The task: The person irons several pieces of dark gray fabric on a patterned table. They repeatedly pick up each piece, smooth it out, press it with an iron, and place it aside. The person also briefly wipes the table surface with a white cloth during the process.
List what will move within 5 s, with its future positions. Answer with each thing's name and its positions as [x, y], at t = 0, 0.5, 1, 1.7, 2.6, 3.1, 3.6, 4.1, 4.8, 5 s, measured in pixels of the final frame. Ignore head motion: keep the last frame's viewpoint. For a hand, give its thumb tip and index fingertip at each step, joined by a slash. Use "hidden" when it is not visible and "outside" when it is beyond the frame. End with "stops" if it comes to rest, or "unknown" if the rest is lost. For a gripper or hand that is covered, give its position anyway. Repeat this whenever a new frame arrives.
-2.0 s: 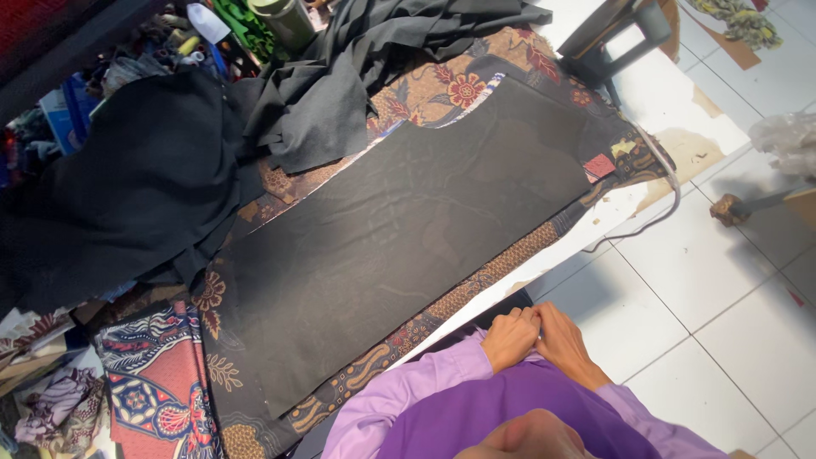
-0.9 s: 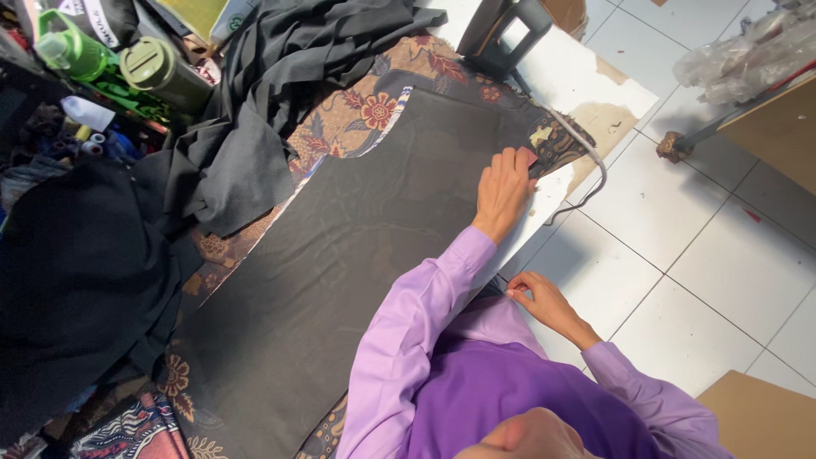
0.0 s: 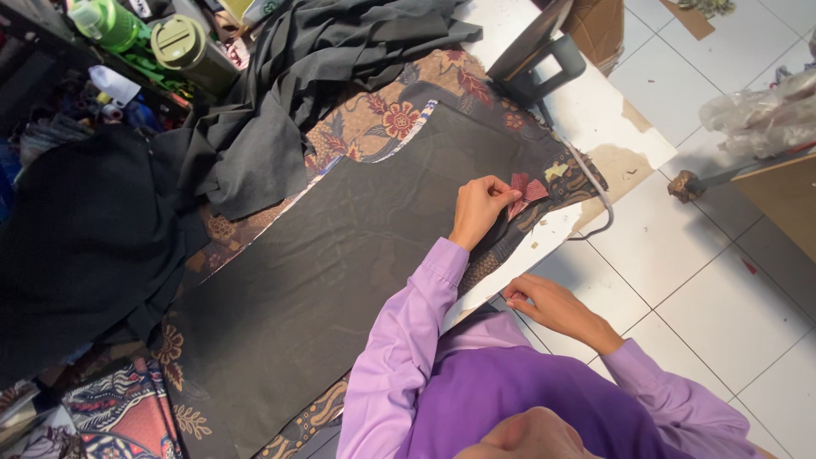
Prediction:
dark gray fabric panel: [351, 268] [342, 264] [315, 289] [283, 427] [270, 427] [292, 450] hidden hidden hidden hidden
pink and navy batik panel: [524, 191] [503, 201] [453, 201] [303, 311] [297, 332] [259, 394] [234, 418] outside outside outside
left hand: [513, 191]/[507, 192] [495, 175]/[490, 172] [426, 169]/[428, 157] [242, 412]/[221, 417] [357, 378]/[296, 364] [302, 415]/[299, 408] outside outside [276, 298]/[247, 277] [254, 312]/[217, 296]
right hand: [509, 303]/[512, 297] [514, 216]/[514, 207] [472, 183]/[476, 149] [430, 202]/[431, 173] [274, 339]/[265, 333] [226, 389]/[195, 401] [191, 366]/[165, 375] outside [299, 306]/[279, 284] [399, 192]/[405, 153]

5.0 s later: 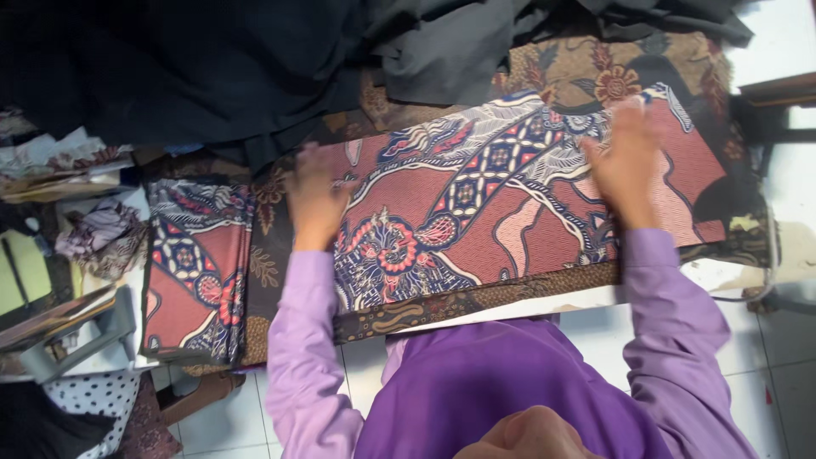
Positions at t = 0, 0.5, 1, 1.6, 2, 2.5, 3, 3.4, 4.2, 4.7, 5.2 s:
dark gray fabric panel: hidden hidden hidden hidden outside outside outside outside [537, 161] [518, 333] [543, 133]
left hand: [358, 186]/[329, 150] [430, 246]/[414, 202] [404, 151]/[394, 120] outside outside outside outside outside [483, 175]/[481, 104] [376, 301]/[396, 266] [291, 170]/[294, 152]
right hand: [572, 148]/[606, 111] [496, 238]/[501, 198] [595, 129]/[629, 92] [591, 123]/[623, 87] [590, 129]/[621, 93] [593, 130]/[624, 93] [569, 129]/[589, 90] [532, 29]/outside [612, 143]/[628, 111] [637, 299]/[630, 281] [773, 108]/[769, 97]

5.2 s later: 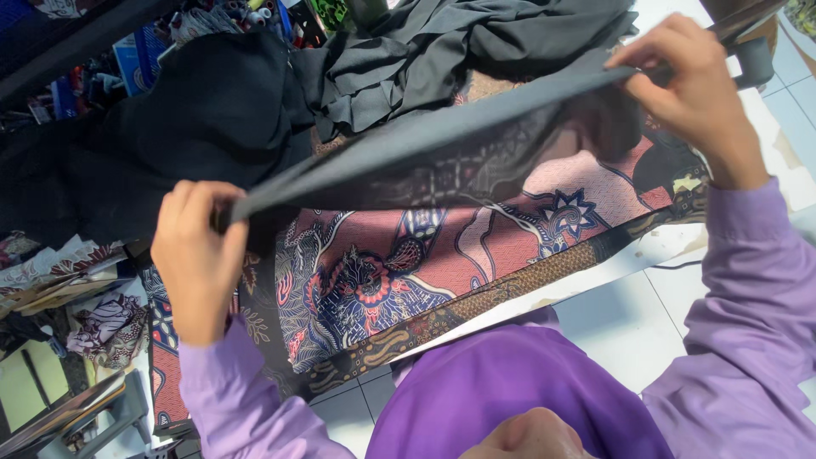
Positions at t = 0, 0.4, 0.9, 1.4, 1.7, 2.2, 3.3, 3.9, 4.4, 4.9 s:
dark gray fabric panel: [440, 147] [446, 209] [431, 223] [444, 207] [437, 231] [412, 140] [459, 205] [459, 216] [457, 214] [453, 229]
heap of dark gray fabric pieces: [453, 48] [453, 48] [440, 38] [433, 76] stops
left hand: [243, 219]/[242, 204] [344, 320]/[341, 305] [354, 324]/[348, 312] [353, 303]/[359, 290] [288, 309]/[291, 306] [195, 218]/[200, 184] [299, 342]/[295, 327] [296, 354]/[291, 348] [330, 286]/[318, 267] [337, 250]/[318, 228]
right hand: [628, 85]/[621, 77] [569, 164]/[563, 144] [386, 122]/[352, 102] [418, 311]/[402, 283] [513, 268]/[511, 248] [637, 46]/[621, 33] [628, 196]/[621, 179] [633, 213]/[622, 198] [602, 157]/[590, 140] [471, 172]/[460, 155]

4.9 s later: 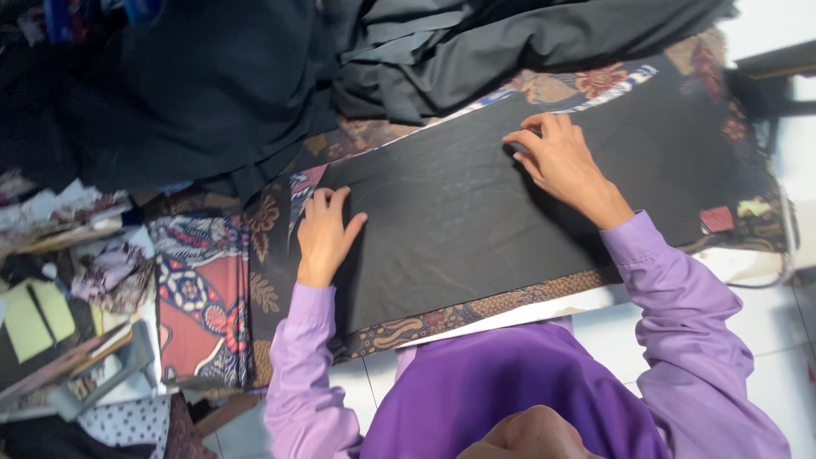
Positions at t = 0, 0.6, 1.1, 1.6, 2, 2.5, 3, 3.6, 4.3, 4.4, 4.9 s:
dark gray fabric panel: [491, 217] [467, 205] [464, 205] [465, 207] [474, 209] [498, 213] [487, 204] [485, 201] [490, 195] stops
left hand: [361, 219]/[343, 192] [344, 208]/[326, 206] [299, 187]/[292, 185] [339, 201]/[302, 182] [367, 242]/[332, 213] [385, 278]/[352, 242] [382, 279]/[347, 242] stops
right hand: [523, 157]/[515, 136] [489, 160]/[480, 132] [490, 159]/[481, 132] [489, 159]/[480, 132] [492, 161]/[484, 134] [488, 158]/[486, 125] [496, 144]/[503, 104] [534, 158]/[545, 123] [599, 155]/[626, 120] [607, 159]/[636, 126] [598, 121]/[621, 89]

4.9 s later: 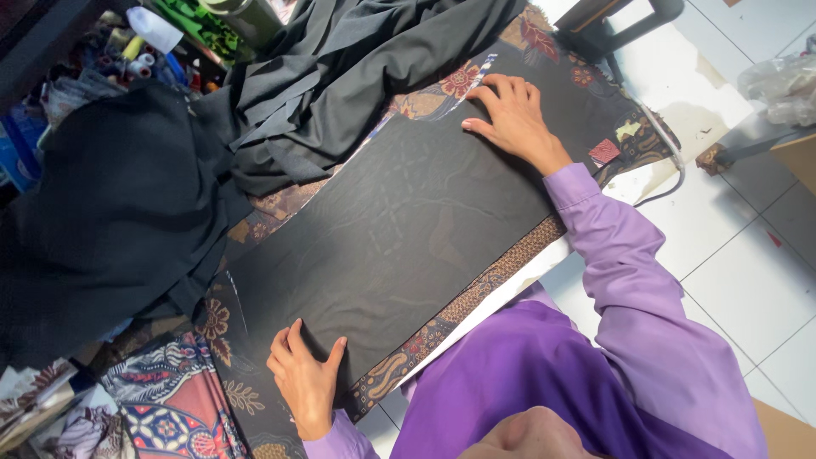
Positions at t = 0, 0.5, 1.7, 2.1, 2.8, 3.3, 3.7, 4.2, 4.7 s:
clothes iron: [615, 20] [615, 20] [615, 20] [625, 20] [567, 90] [559, 92] [545, 108] [562, 131] [562, 167]
dark gray fabric panel: [408, 223] [410, 240] [427, 225] stops
left hand: [343, 342]/[296, 323] [337, 354]/[291, 340] [335, 288]/[291, 253] [323, 317]/[277, 276] stops
right hand: [465, 127]/[470, 96] [416, 181]/[409, 151] [612, 109]/[637, 76] [636, 22]/outside [544, 84]/[582, 67] [535, 84]/[564, 54] [519, 104]/[562, 83] [539, 126]/[577, 101] [543, 166]/[587, 152]

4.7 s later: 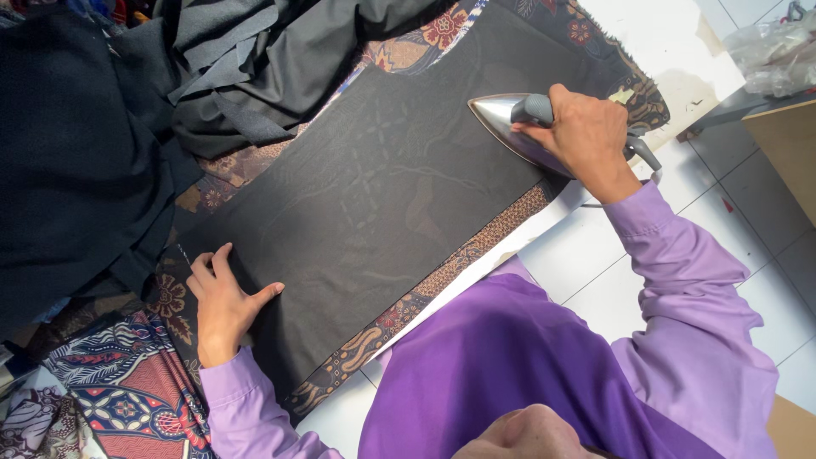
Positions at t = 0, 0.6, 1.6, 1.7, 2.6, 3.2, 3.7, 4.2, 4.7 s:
clothes iron: [533, 130] [532, 81] [619, 20] [628, 14] outside outside hidden hidden hidden
pink and navy batik panel: [587, 120] [587, 120] [595, 125] [593, 128] [536, 136] [391, 159] [310, 271] [306, 283] [266, 310]
dark gray fabric panel: [389, 191] [389, 191] [388, 194] [388, 199] [373, 197] [291, 283] [288, 381] [267, 405] [262, 399]
left hand: [281, 291]/[227, 247] [277, 267]/[229, 228] [581, 144]/[574, 141] [576, 140]/[573, 135] [552, 84]/[548, 85] [325, 161]/[318, 159] [297, 364]/[253, 373] [384, 317]/[312, 304] [365, 327]/[321, 326]
right hand: [513, 129]/[559, 114] [511, 89]/[546, 56] unknown

